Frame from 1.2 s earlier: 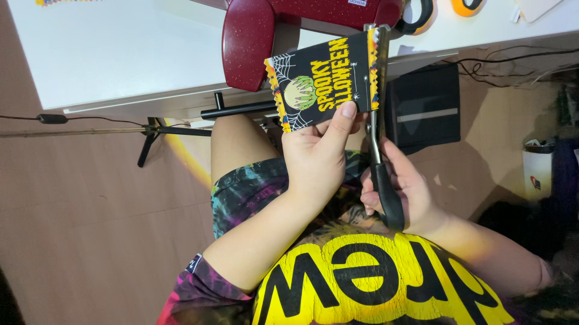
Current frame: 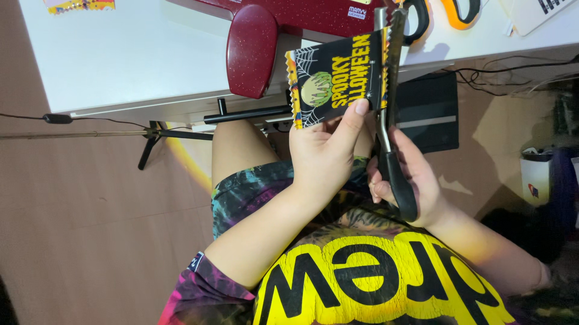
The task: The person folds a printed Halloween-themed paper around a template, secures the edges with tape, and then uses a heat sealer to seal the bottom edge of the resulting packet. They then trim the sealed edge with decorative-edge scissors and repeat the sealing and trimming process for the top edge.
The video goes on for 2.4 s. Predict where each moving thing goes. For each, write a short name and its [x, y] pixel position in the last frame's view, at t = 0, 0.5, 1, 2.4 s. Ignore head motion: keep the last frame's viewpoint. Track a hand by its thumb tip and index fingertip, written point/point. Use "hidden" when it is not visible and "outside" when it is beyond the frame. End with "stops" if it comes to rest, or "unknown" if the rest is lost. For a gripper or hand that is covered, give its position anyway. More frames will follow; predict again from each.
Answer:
black Spooky Halloween paper packet: [337, 79] [336, 79] [353, 54] [393, 151]
black-handled metal pinking shears: [389, 126] [390, 127] [400, 112] [501, 12]
left hand: [363, 99]/[360, 85] [360, 94]/[359, 87] [373, 76]/[374, 70] [381, 166]/[382, 165]
right hand: [375, 189]/[390, 126] [375, 194]/[390, 127] [377, 179]/[399, 112] [417, 139]/[416, 109]

